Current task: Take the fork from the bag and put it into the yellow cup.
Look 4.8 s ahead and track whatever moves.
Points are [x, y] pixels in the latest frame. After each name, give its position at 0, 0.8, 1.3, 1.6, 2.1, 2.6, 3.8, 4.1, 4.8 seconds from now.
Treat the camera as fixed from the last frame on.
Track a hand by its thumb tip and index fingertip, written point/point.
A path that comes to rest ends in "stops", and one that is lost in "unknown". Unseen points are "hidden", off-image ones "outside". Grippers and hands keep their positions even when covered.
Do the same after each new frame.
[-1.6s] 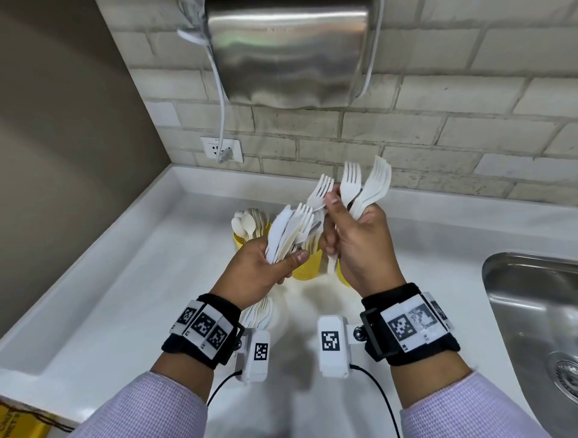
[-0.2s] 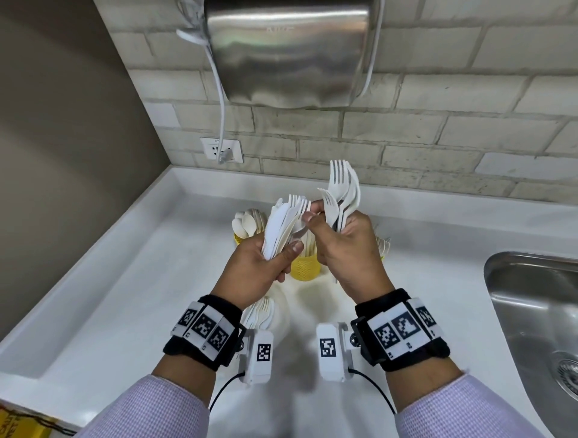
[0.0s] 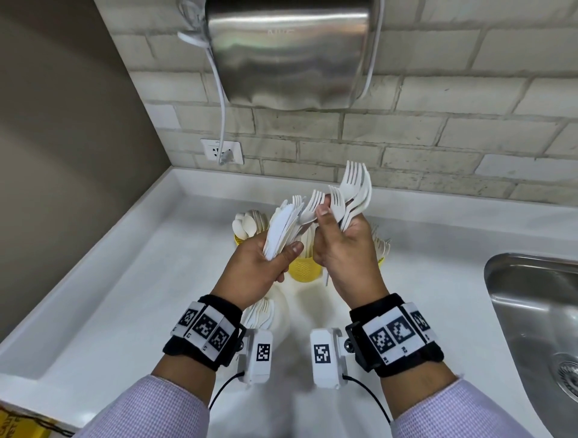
bunch of white plastic forks: [349, 203] [386, 199] [341, 198] [355, 192] [398, 191] [349, 185] [385, 190] [386, 192] [358, 185]
bunch of mixed plastic cutlery with a spoon: [282, 231] [283, 233] [277, 230] [279, 228] [280, 237] [274, 234] [295, 235] [263, 227] [273, 241]
left hand: [297, 242]/[289, 256] [298, 245]/[296, 241] [266, 246]/[268, 222] [265, 243]/[264, 219] [297, 247]/[298, 251] [308, 259]/[274, 258] [295, 241]/[282, 231] [295, 225]/[297, 229] [290, 220]/[284, 252]
right hand: [320, 207]/[314, 218] [402, 171]/[370, 184] [301, 213]/[307, 219] [322, 195]/[329, 216] [392, 170]/[383, 172] [307, 200]/[302, 197] [344, 195]/[338, 196] [374, 169]/[370, 174] [323, 165]/[325, 194]

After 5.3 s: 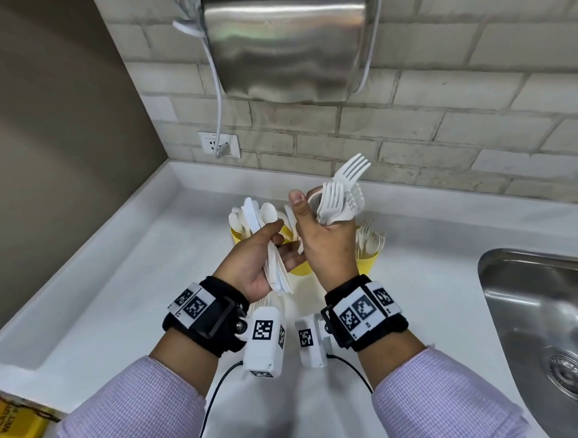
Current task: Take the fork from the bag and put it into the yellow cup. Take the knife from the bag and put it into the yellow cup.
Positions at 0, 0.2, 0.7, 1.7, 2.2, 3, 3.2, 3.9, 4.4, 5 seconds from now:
bunch of white plastic forks: [336, 204] [324, 202] [327, 211] [385, 229] [366, 236] hidden hidden hidden hidden hidden
bunch of mixed plastic cutlery with a spoon: [267, 240] [272, 239] [267, 239] [290, 241] [298, 243] [297, 230] [300, 226] [291, 228] stops
bunch of white plastic knives: hidden hidden hidden hidden hidden hidden hidden hidden [316, 188] [392, 163]
left hand: [284, 220]/[279, 239] [290, 217]/[289, 232] [287, 219]/[280, 235] [311, 234]/[312, 251] [319, 238]/[320, 253] [316, 226]/[313, 248] [317, 233]/[314, 244] [314, 237]/[302, 253] [312, 245]/[291, 263] [310, 240]/[290, 258]
right hand: [295, 194]/[309, 212] [283, 199]/[289, 208] [285, 201]/[288, 214] [365, 229]/[374, 236] [352, 236]/[364, 229] [340, 210]/[350, 188] [342, 198]/[328, 177] [313, 196]/[312, 193] [335, 168]/[334, 165] [413, 138]/[397, 138]

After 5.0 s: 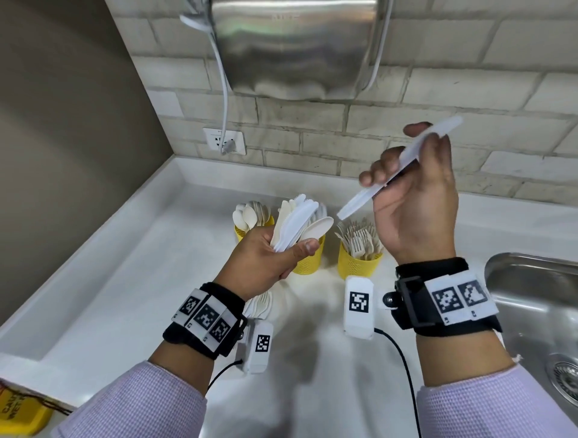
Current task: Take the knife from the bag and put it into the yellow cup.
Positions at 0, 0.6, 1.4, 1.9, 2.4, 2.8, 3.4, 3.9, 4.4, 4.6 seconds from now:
bunch of white plastic knives: [401, 164] [346, 188] [382, 190] [394, 198] [347, 206] [334, 195] [337, 187] [342, 183] [331, 190] [341, 190]
left hand: [314, 241]/[294, 258] [311, 234]/[297, 253] [310, 232]/[304, 254] [290, 237]/[298, 220] [308, 230]/[297, 248] [313, 237]/[300, 252] [310, 241]/[311, 255] [306, 240]/[309, 254] [307, 235]/[296, 252] [309, 235]/[291, 255]
right hand: [423, 139]/[407, 139] [316, 197]/[317, 200] [405, 168]/[401, 172] [383, 163]/[386, 176] [317, 219]/[309, 204] [301, 213]/[303, 209] [312, 208]/[315, 207] [316, 213]/[325, 210] [298, 215]/[308, 198] [303, 206]/[305, 188]

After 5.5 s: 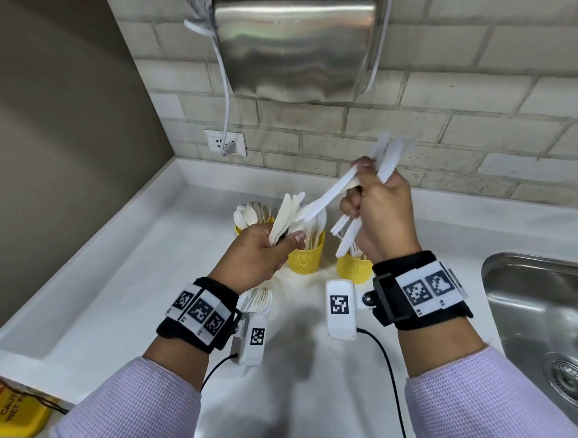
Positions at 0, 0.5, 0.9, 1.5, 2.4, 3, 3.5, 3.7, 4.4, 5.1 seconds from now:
bunch of mixed plastic cutlery with a spoon: [284, 222] [283, 215] [281, 226] [288, 222] [291, 214] [284, 209] [288, 241] [287, 240] [299, 220] [247, 189]
bunch of white plastic knives: [368, 190] [378, 199] [362, 189] [378, 186] [353, 182] [360, 198] [380, 191] [355, 202] [310, 243] [344, 202]
left hand: [299, 231]/[297, 250] [295, 218]/[292, 236] [297, 213]/[298, 238] [304, 213]/[299, 244] [307, 221]/[302, 230] [305, 218]/[292, 226] [293, 209]/[296, 239] [293, 212]/[294, 238] [308, 213]/[318, 238] [253, 194]/[258, 183]
right hand: [358, 165]/[354, 172] [398, 161]/[389, 168] [322, 172]/[340, 204] [352, 163]/[344, 180] [324, 176]/[322, 183] [353, 180]/[343, 186] [339, 171]/[346, 199] [319, 192]/[325, 223] [283, 256]/[288, 272] [322, 200]/[317, 215]

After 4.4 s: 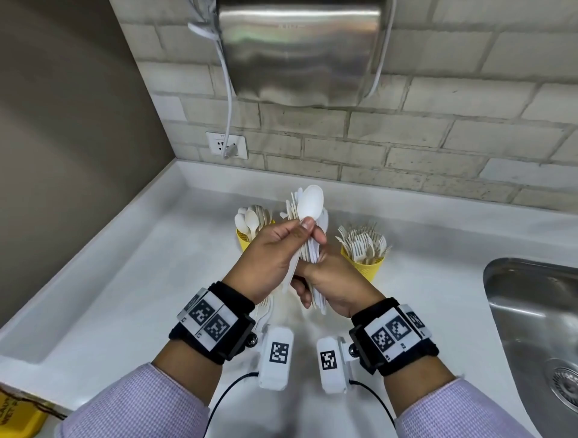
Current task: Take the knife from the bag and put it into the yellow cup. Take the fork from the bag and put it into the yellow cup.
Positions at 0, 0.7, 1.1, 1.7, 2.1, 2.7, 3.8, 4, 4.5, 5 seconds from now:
bunch of mixed plastic cutlery with a spoon: [303, 226] [249, 193] [244, 202] hidden hidden hidden hidden hidden hidden hidden
bunch of white plastic knives: [312, 248] [347, 207] [314, 212] hidden hidden hidden hidden hidden hidden hidden
clear plastic bag: [271, 314] [271, 314] [271, 314] [271, 314] [271, 314] [271, 314] [257, 311] [258, 307] [266, 311] [275, 303]
bunch of white plastic knives and forks: [263, 314] [263, 314] [263, 314] [263, 314] [263, 314] [263, 314] [255, 321] [256, 315] [265, 314] [231, 295]
left hand: [312, 219]/[322, 243] [255, 198]/[261, 187] [253, 205]/[253, 203] [266, 211]/[263, 192] [273, 239]/[271, 207] [266, 243]/[265, 214] [269, 327]/[240, 312] [260, 323]/[245, 306] [257, 327]/[255, 320] [243, 298]/[249, 298]
right hand: [286, 261]/[290, 277] [325, 204]/[320, 220] [300, 215]/[309, 229] [291, 214]/[304, 192] [284, 220]/[297, 211] [308, 254]/[304, 253] [275, 332]/[266, 327] [273, 334]/[256, 325] [285, 309]/[287, 296] [293, 292]/[304, 286]

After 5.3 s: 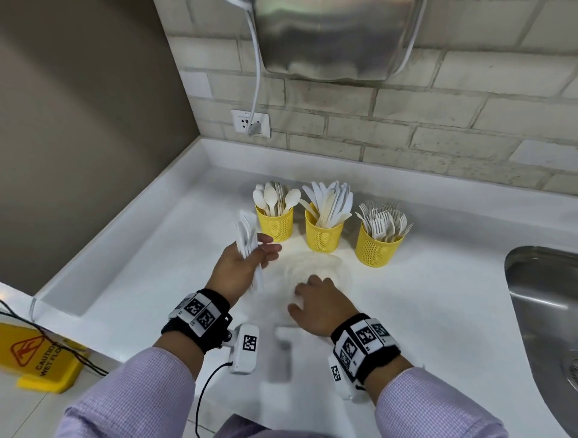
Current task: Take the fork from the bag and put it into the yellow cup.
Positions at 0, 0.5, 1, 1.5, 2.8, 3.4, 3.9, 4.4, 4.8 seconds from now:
clear plastic bag: [309, 282] [305, 321] stops
bunch of white plastic knives and forks: [249, 247] [254, 225] [296, 224] [311, 221] [248, 217] [242, 207] [236, 202] stops
white plastic knife: hidden hidden hidden hidden [263, 206] [263, 194] [318, 181] [280, 192] [282, 195]
left hand: [264, 247]/[271, 244] [276, 213]/[281, 205] [319, 241]/[327, 220] [320, 236]/[332, 231] [264, 231]/[279, 218] [253, 215]/[265, 210] [247, 211]/[261, 197] [250, 211]/[260, 208] [247, 206]/[259, 202]
right hand: [292, 305]/[300, 293] [298, 265]/[291, 265] [295, 280]/[278, 269] [300, 277]/[295, 271] [272, 177]/[271, 180] [272, 176]/[272, 178] [339, 159]/[341, 157] [266, 172]/[262, 181] [269, 167]/[271, 183]

